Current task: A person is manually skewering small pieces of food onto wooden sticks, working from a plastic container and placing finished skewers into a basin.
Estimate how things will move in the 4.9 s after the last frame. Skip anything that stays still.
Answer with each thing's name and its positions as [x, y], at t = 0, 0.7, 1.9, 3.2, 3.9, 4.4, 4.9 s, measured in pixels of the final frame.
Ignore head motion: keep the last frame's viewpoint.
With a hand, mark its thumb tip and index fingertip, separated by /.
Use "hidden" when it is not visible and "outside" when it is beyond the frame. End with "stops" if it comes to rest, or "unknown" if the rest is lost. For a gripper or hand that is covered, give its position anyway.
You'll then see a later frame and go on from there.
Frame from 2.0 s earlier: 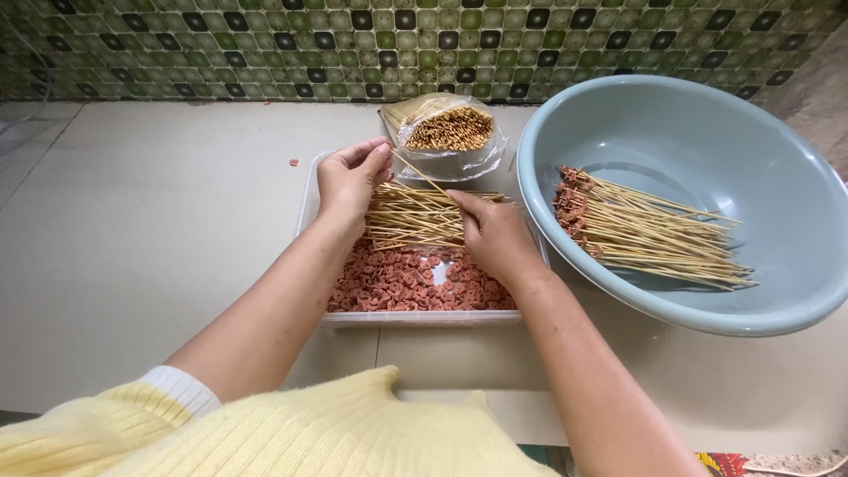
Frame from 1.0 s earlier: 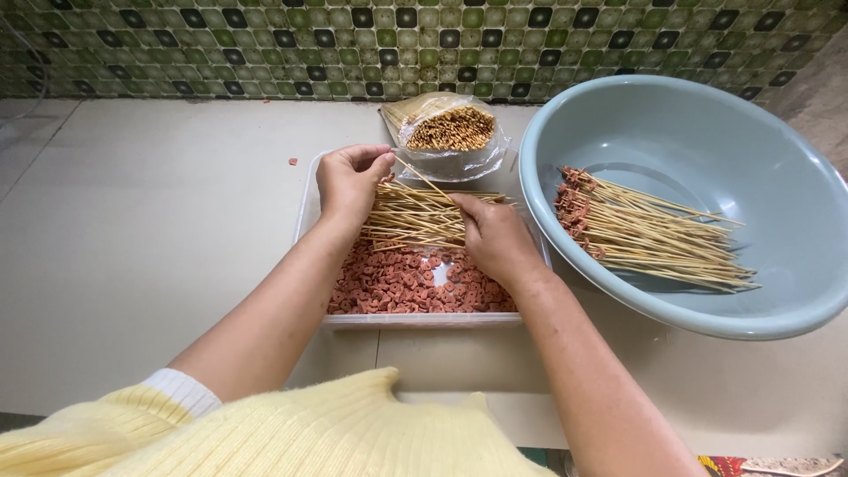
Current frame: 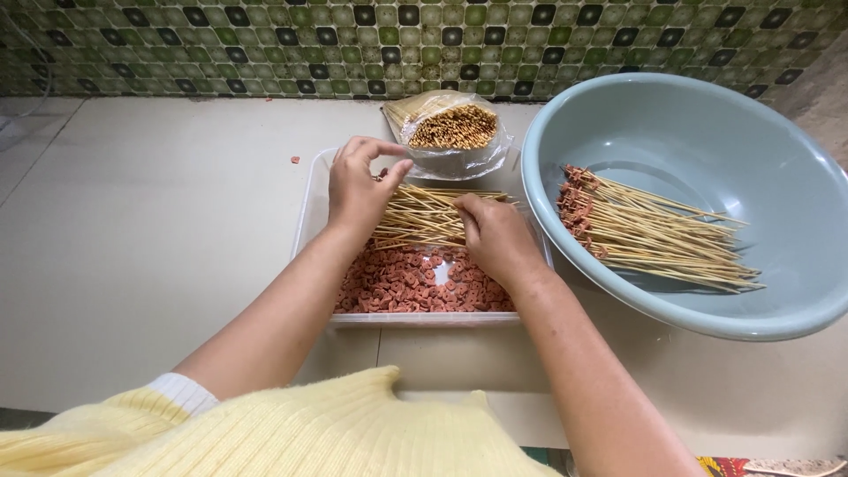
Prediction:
wooden skewer: hidden hidden hidden hidden [419, 75] [415, 119] [406, 157]
left hand: [408, 164]/[403, 155] [421, 205]/[420, 202] [428, 142]/[427, 138] [424, 113]/[436, 100] outside/[416, 13] [344, 80]/[351, 29] [338, 120]/[351, 99]
right hand: [462, 215]/[450, 212] [468, 219]/[455, 216] [465, 225]/[451, 219] [463, 224]/[451, 223] [466, 206]/[468, 154] [464, 186]/[473, 141] [472, 202]/[450, 181]

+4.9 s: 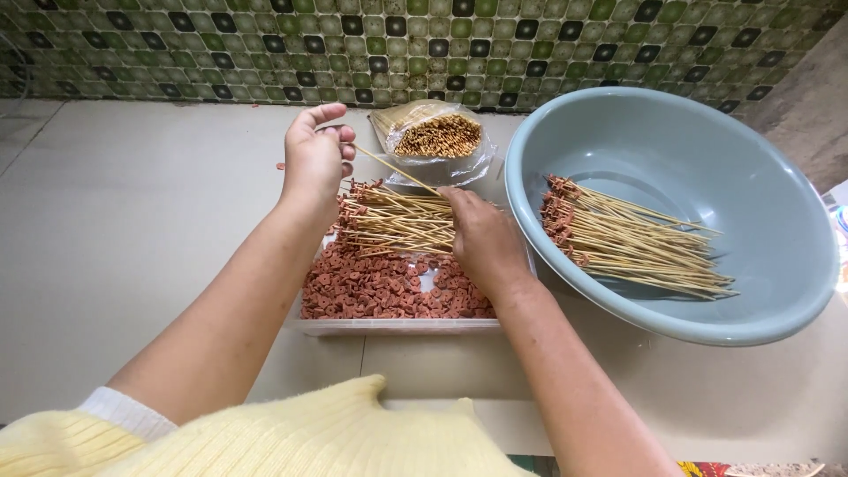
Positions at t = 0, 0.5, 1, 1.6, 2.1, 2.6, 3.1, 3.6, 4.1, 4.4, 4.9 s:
wooden skewer: [396, 168] [415, 179] [412, 182] [411, 183] [410, 185] [409, 186] [415, 176] [411, 179] [413, 185] [411, 186] [415, 194]
left hand: [328, 131]/[342, 111] [413, 247]/[425, 268] [459, 315]/[441, 299] [444, 317]/[445, 307] [445, 318]/[448, 308] [442, 292]/[434, 285] [435, 218]/[434, 215] [386, 163]/[388, 158] [374, 158]/[375, 156] [373, 160]/[372, 153] [376, 173]/[378, 164]
right hand: [461, 213]/[439, 192] [468, 220]/[448, 202] [466, 219]/[446, 203] [464, 219]/[445, 204] [463, 220]/[446, 205] [464, 221]/[447, 207] [468, 222]/[445, 193] [459, 216]/[433, 194] [459, 224]/[436, 204] [460, 228]/[437, 208] [462, 233]/[437, 212]

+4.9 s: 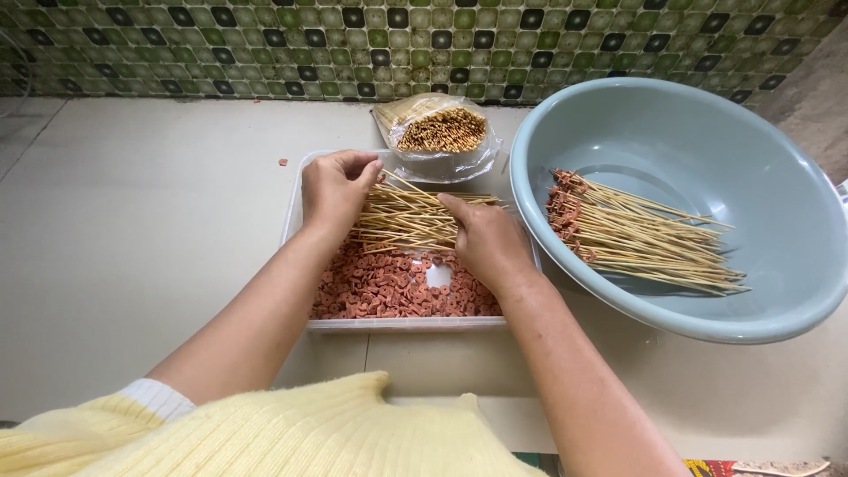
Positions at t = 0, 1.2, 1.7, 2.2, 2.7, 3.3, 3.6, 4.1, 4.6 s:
left hand: [376, 167]/[379, 158] [428, 153]/[429, 151] [477, 133]/[475, 128] [467, 320]/[470, 314] [458, 308]/[453, 287] [448, 313]/[448, 303] [446, 303]/[445, 299] [439, 296]/[447, 290] [394, 165]/[395, 153]
right hand: [465, 227]/[439, 206] [478, 236]/[450, 207] [473, 217]/[446, 194] [435, 222]/[423, 234] [447, 209]/[437, 205] [447, 211]/[437, 208] [447, 208]/[437, 204] [451, 211]/[437, 211] [458, 222]/[431, 194]

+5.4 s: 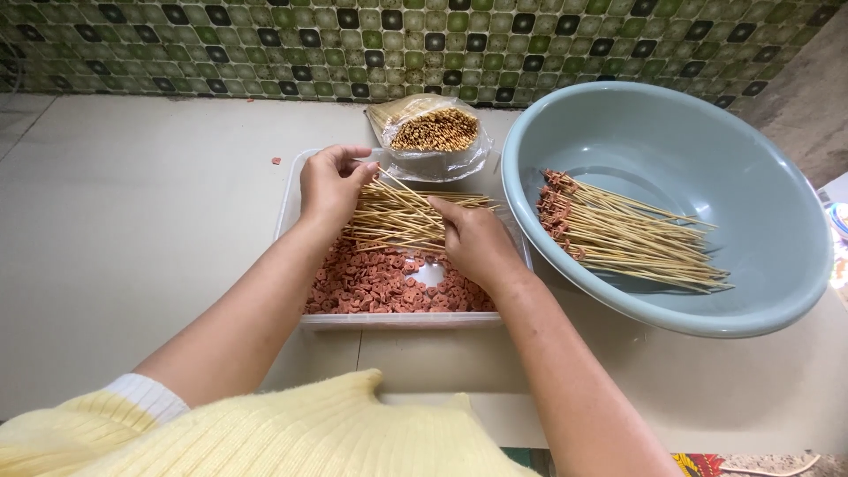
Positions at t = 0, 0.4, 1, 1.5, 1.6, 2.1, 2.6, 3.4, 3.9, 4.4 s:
wooden skewer: hidden hidden hidden hidden hidden hidden hidden [398, 104] [405, 150] [393, 166]
left hand: [372, 167]/[368, 153] [389, 171]/[384, 162] [382, 189]/[371, 177] [390, 178]/[375, 168] [399, 164]/[386, 159] [415, 151]/[417, 141] [414, 138]/[409, 142] [334, 3]/outside [349, 95]/[357, 96] [331, 125]/[337, 126]
right hand: [454, 229]/[428, 206] [454, 227]/[428, 210] [462, 228]/[437, 212] [454, 232]/[435, 219] [453, 232]/[435, 219] [451, 232]/[437, 222] [448, 231]/[435, 225] [447, 201]/[461, 151] [443, 205]/[431, 189] [442, 204]/[427, 193]

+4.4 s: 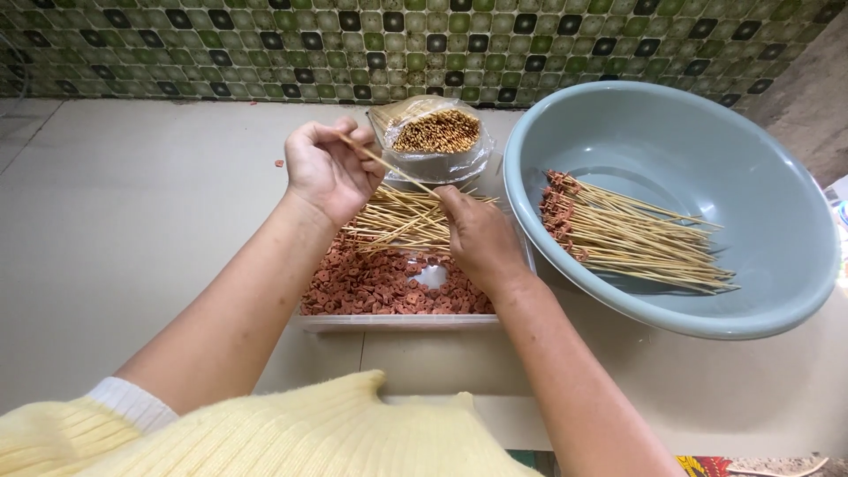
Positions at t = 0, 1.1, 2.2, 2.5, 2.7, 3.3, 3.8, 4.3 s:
wooden skewer: [396, 170] [396, 160] [396, 162] [397, 162] [402, 160] [409, 175] [404, 179] [405, 186]
left hand: [335, 130]/[340, 130] [457, 313]/[444, 311] [425, 283]/[438, 290] [427, 286]/[448, 288] [432, 269]/[451, 268] [370, 154]/[370, 147] [364, 152]/[355, 139] [364, 162]/[363, 151]
right hand: [446, 208]/[431, 196] [447, 209]/[436, 202] [448, 211]/[434, 203] [448, 209]/[435, 201] [454, 206]/[442, 197] [458, 217]/[432, 193] [460, 221]/[430, 199] [459, 224]/[431, 204]

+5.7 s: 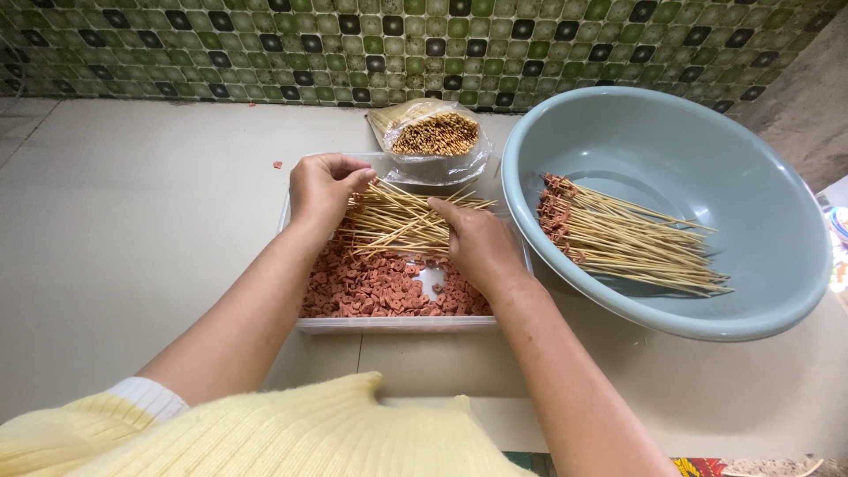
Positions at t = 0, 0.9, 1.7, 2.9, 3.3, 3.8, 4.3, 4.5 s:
left hand: [371, 176]/[369, 166] [381, 203]/[381, 198] [413, 160]/[412, 153] [414, 142]/[404, 141] [426, 135]/[421, 132] [405, 143]/[408, 149] [411, 112]/[418, 105] [428, 97]/[437, 87]

